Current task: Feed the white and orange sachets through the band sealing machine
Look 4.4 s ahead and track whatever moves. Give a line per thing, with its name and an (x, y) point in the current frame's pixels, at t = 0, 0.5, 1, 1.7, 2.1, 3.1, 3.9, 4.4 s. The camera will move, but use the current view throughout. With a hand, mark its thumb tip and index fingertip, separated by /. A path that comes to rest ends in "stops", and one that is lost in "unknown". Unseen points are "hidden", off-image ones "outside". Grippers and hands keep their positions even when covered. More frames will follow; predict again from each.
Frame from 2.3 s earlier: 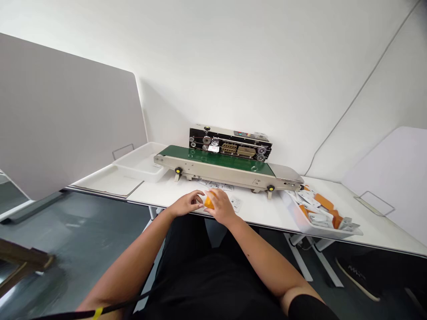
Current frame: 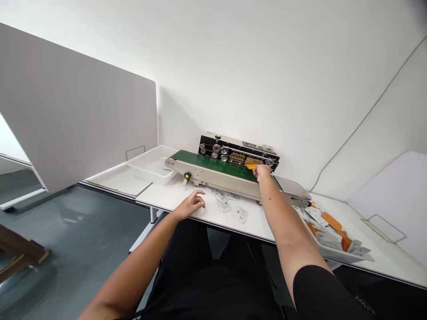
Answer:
orange sachet: (276, 170) (276, 170) (264, 167) (236, 161) (236, 161) (236, 161) (236, 161) hidden
white printed sachet: (241, 215) (241, 215) (241, 215) (240, 213) (242, 211) (217, 216) (217, 216) (216, 205)
left hand: (205, 203)/(204, 196) (206, 203)/(205, 196) (206, 203)/(205, 197) (206, 203)/(205, 200) (206, 203)/(205, 200) (210, 212)/(211, 208) (209, 210)/(209, 206) (208, 206)/(203, 205)

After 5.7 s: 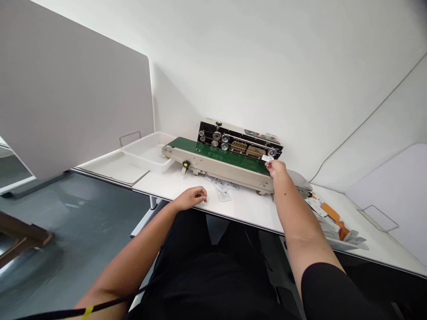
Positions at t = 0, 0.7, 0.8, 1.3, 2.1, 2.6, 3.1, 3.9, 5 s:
white printed sachet: (268, 158) (248, 152) (248, 152) (248, 152) (248, 152) (248, 152) (248, 152) hidden hidden
white printed sachet: (224, 196) (224, 193) (222, 199) (211, 206) (221, 197) (216, 206) (214, 208) (214, 209) (267, 157)
right hand: (267, 159)/(270, 158) (220, 195)/(218, 188) (212, 206)/(213, 193) (212, 214)/(208, 205) (227, 195)/(226, 187) (220, 204)/(218, 195) (220, 207)/(219, 200) (220, 208)/(216, 204) (270, 158)/(272, 158)

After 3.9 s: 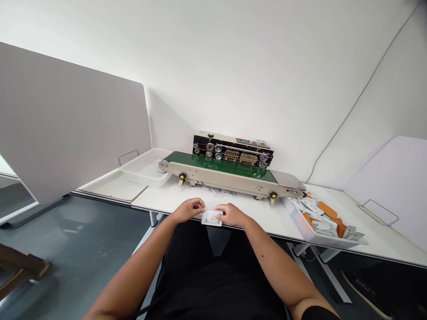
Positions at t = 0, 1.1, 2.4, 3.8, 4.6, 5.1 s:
white printed sachet: (211, 218) (260, 163) (222, 156) (222, 156) hidden hidden
white printed sachet: (218, 193) (218, 193) (211, 207) (208, 209) (219, 205) (273, 163)
right hand: (218, 217)/(214, 213) (263, 164)/(265, 163) (208, 215)/(205, 203) (213, 208)/(212, 203) (223, 201)/(223, 199) (272, 164)/(274, 163)

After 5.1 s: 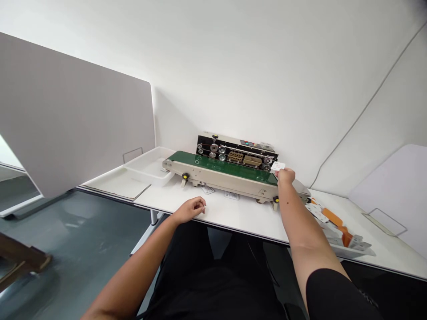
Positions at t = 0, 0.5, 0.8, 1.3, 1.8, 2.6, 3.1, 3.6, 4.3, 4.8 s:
white printed sachet: (278, 166) (263, 166) (254, 164) (235, 160) (235, 160) (235, 160) (235, 160) (235, 160) hidden hidden
white printed sachet: (232, 196) (232, 196) (232, 196) (231, 196) (208, 212) (213, 211) (212, 213) (212, 213) (214, 207) (213, 205)
left hand: (206, 209)/(205, 207) (205, 209)/(205, 208) (205, 209)/(205, 208) (205, 210)/(205, 209) (207, 210)/(209, 205) (208, 211)/(210, 200) (206, 208)/(206, 203) (206, 208)/(205, 204) (207, 208)/(209, 201) (203, 201)/(201, 199)
right hand: (277, 168)/(278, 166) (263, 167)/(267, 165) (258, 163)/(262, 163) (216, 208)/(216, 198) (211, 231)/(206, 214) (213, 210)/(212, 211) (217, 209)/(216, 206) (217, 209)/(216, 207) (214, 211)/(213, 210) (214, 211)/(212, 208)

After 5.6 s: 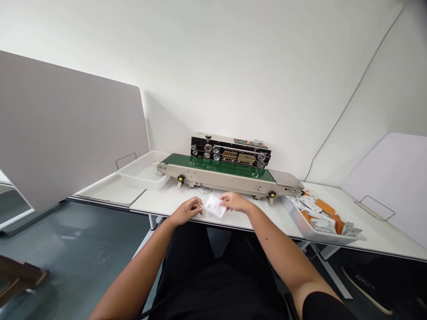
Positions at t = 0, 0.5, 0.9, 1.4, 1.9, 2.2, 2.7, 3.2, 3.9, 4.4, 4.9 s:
white printed sachet: (215, 206) (264, 164) (253, 163) (234, 161) (234, 161) (234, 161) (234, 161) (234, 161) (234, 161) hidden hidden
white printed sachet: hidden hidden hidden hidden hidden hidden hidden (200, 198) (212, 219) (211, 209) (206, 211)
white printed sachet: (206, 190) (206, 190) (206, 190) (206, 190) (206, 190) (204, 190) (202, 196) (199, 196) (206, 199) stops
left hand: (204, 210)/(201, 207) (203, 209)/(201, 207) (203, 210)/(202, 207) (203, 210)/(201, 208) (202, 210)/(202, 209) (202, 210)/(202, 209) (201, 207)/(201, 207) (201, 207)/(200, 208) (209, 216)/(210, 203) (204, 210)/(206, 198) (202, 207)/(200, 205)
right hand: (220, 204)/(220, 202) (268, 167)/(269, 165) unknown

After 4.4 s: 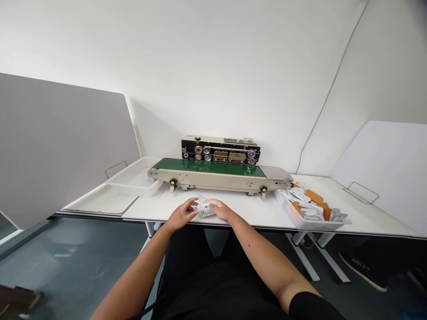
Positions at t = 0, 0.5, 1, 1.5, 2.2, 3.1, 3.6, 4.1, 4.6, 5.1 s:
white printed sachet: (205, 210) (200, 213) (200, 216) (254, 159) (243, 160) (249, 161) (249, 161) (248, 162) (226, 159) (226, 159)
white printed sachet: (202, 200) (202, 200) (202, 200) (202, 200) (202, 200) (202, 200) (202, 200) (202, 200) (198, 203) (201, 215)
left hand: (197, 211)/(199, 200) (195, 209)/(193, 207) (194, 208)/(191, 208) (194, 208)/(193, 207) (194, 209)/(194, 210) (194, 210)/(194, 210) (194, 211)/(194, 211) (194, 211)/(194, 211) (197, 212)/(197, 204) (201, 222)/(205, 213)
right hand: (208, 203)/(204, 204) (202, 207)/(200, 207) (206, 210)/(205, 210) (256, 164)/(255, 161) (247, 164)/(249, 162) (251, 161)/(252, 161) unknown

